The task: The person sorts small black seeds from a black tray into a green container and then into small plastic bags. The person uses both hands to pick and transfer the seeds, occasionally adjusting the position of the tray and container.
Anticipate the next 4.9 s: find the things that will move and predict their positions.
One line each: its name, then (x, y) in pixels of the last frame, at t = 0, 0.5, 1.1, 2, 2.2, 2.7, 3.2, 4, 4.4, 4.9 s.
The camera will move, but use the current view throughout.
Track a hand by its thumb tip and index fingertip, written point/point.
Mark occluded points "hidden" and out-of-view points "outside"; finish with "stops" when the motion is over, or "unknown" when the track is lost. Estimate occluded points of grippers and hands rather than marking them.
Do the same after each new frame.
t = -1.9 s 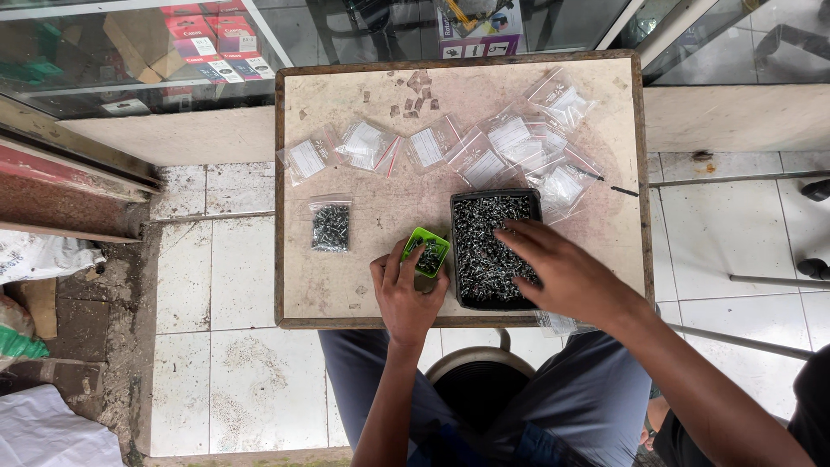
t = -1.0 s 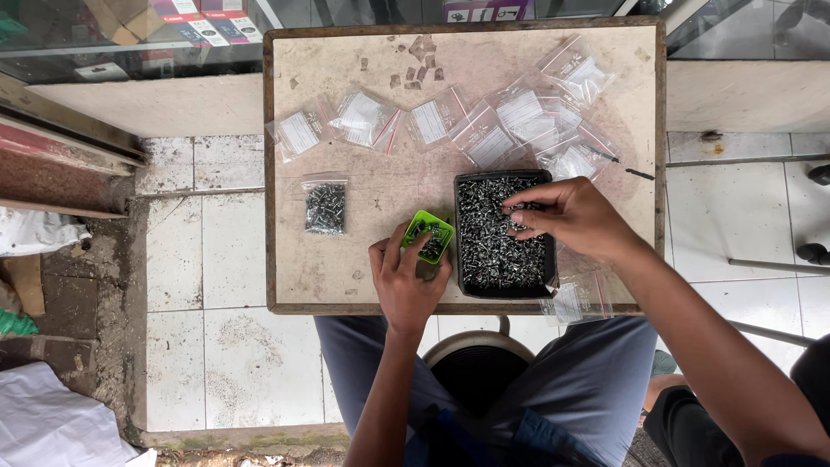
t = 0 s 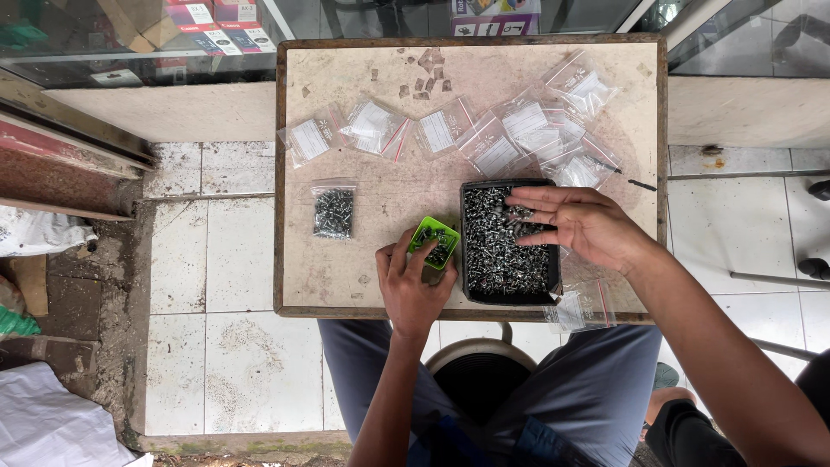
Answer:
right hand: (550, 224)/(512, 192) (549, 228)/(523, 201) (516, 226)/(510, 220) (513, 284)/(478, 275) (515, 264)/(474, 249) (552, 220)/(514, 201) (498, 275)/(470, 223) (529, 223)/(512, 201) (550, 222)/(506, 204) (524, 217)/(494, 208)

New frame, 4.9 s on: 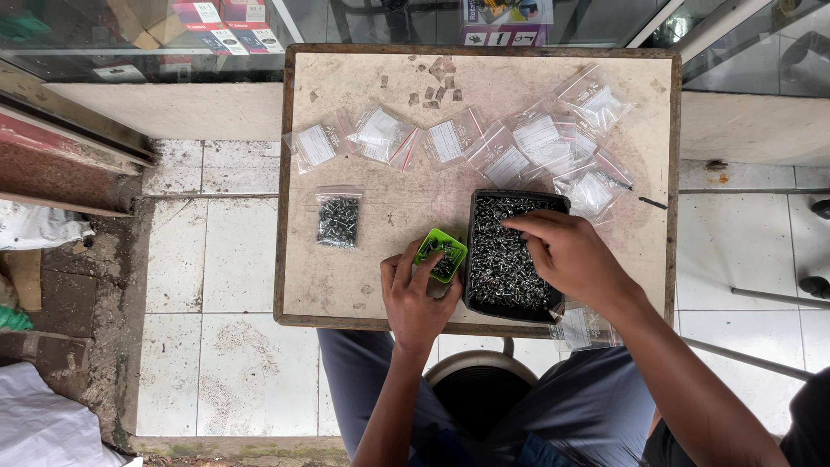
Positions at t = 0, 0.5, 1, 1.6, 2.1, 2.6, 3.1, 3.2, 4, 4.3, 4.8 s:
right hand: (531, 233)/(501, 223) (520, 235)/(505, 228) (491, 233)/(486, 222) (528, 235)/(515, 217) (523, 235)/(498, 231) (585, 216)/(578, 195) (570, 221)/(563, 207) (558, 221)/(555, 210) (536, 292)/(502, 249) (520, 277)/(491, 259) (541, 243)/(522, 223)

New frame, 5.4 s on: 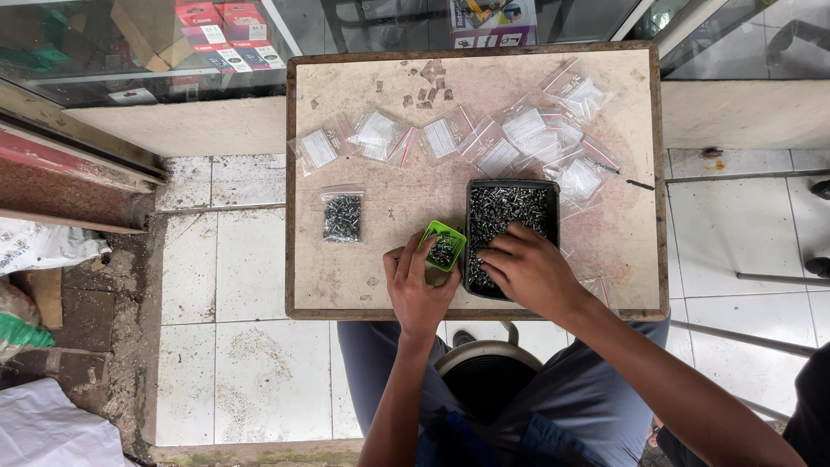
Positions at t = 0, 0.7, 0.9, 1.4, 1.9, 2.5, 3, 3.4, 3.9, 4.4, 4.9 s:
left hand: (452, 259)/(435, 234) (451, 259)/(440, 239) (453, 259)/(441, 239) (452, 259)/(440, 240) (452, 258)/(441, 239) (452, 258)/(442, 239) (452, 259)/(441, 240) (453, 259)/(433, 232) (453, 259)/(433, 232) (520, 278)/(531, 262) (529, 280)/(544, 246)
right hand: (480, 263)/(481, 260) (505, 263)/(490, 257) (493, 268)/(480, 262) (518, 270)/(487, 271) (532, 262)/(507, 267) (509, 244)/(514, 262) (516, 247)/(525, 269) (517, 235)/(526, 259) (519, 258)/(484, 257) (531, 263)/(507, 252) (586, 233)/(579, 218)

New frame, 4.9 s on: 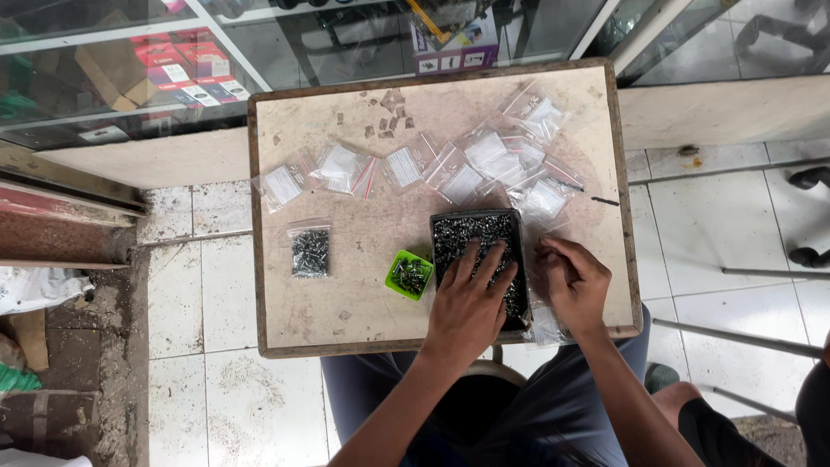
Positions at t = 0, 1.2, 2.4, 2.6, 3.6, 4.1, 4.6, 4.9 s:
small clear zip bag with white label: (550, 320) (550, 320) (559, 320) (570, 318) (459, 414) (434, 379) (420, 366) (425, 366)
left hand: (503, 302)/(514, 268) (423, 306)/(399, 261) (544, 400)/(556, 396) (537, 406)/(531, 385) (463, 413)/(442, 403) (433, 410)/(427, 394) (432, 404)/(419, 391) (419, 403)/(421, 388)
right hand: (554, 253)/(546, 239) (560, 246)/(548, 243) (575, 315)/(581, 314) (582, 326)/(592, 322) (485, 413)/(483, 412) (431, 399)/(437, 400) (416, 395)/(422, 394) (418, 395)/(422, 389)

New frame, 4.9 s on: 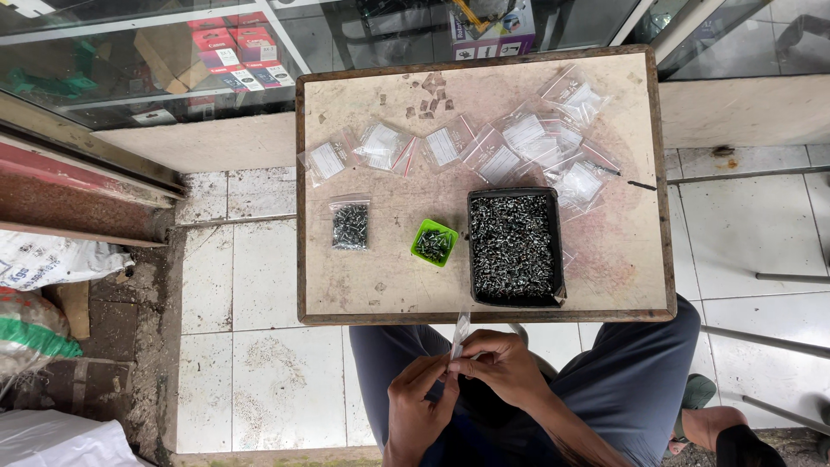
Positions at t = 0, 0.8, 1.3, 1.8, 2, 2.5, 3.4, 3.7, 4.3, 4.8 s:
small green container: (434, 243) (434, 243) (434, 243) (434, 243) (434, 243) (438, 251) (437, 249) (446, 227) (471, 194) (477, 192)
small clear zip bag with white label: (460, 336) (424, 366) (444, 381) (429, 365) (406, 328) (403, 287) (437, 268) (444, 248) (462, 227) (465, 228)
left hand: (454, 370)/(456, 356) (451, 382)/(444, 394) (482, 406)/(452, 363) (453, 368)/(432, 340) (422, 325)/(402, 303) (418, 285)/(395, 260) (461, 257)/(426, 237) (469, 234)/(434, 214) (488, 209)/(451, 187) (494, 204)/(459, 181)
right hand: (451, 367)/(454, 361) (440, 356)/(462, 357) (453, 362)/(455, 351) (452, 348)/(450, 327) (431, 279)/(445, 238) (442, 271)/(435, 225) (468, 255)/(433, 242) (480, 237)/(445, 226) (508, 214)/(474, 200) (514, 212)/(472, 200)

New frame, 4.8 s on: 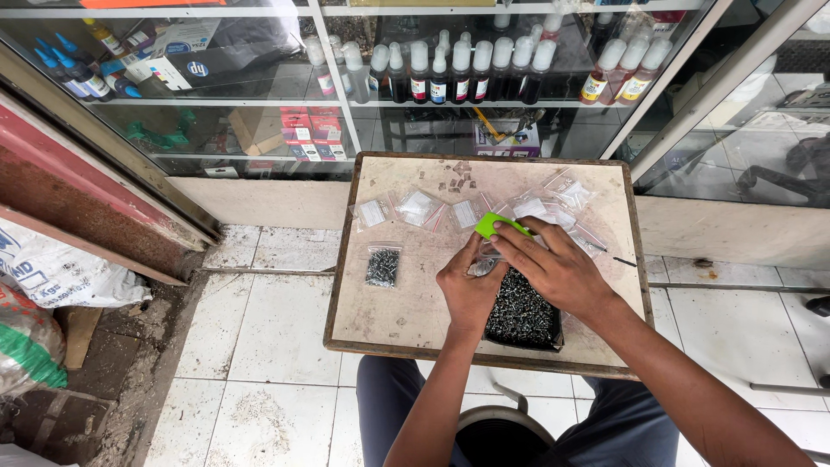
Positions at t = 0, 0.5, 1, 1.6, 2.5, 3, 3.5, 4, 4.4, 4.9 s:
small green container: (498, 228) (570, 242) (580, 284) stops
small clear zip bag with white label: (484, 263) (449, 278) (445, 284) (453, 299) (459, 314) (464, 321) (461, 322) (444, 314) (421, 287) (411, 299)
left hand: (506, 252)/(481, 230) (473, 272)/(442, 252) (443, 286)/(439, 266) (447, 299)/(452, 295) (452, 319)/(454, 316) (439, 326)/(439, 327) (449, 317)/(449, 313) (431, 315)/(424, 321) (429, 284)/(428, 269) (416, 330)/(428, 314)
right hand: (522, 252)/(492, 236) (559, 263)/(591, 224) (599, 298)/(622, 268) (462, 293)/(458, 293) (469, 313)/(465, 314) (481, 312)/(476, 312) (478, 314)/(471, 314) (477, 307)/(472, 292) (476, 312)/(471, 298) (484, 308)/(480, 306)

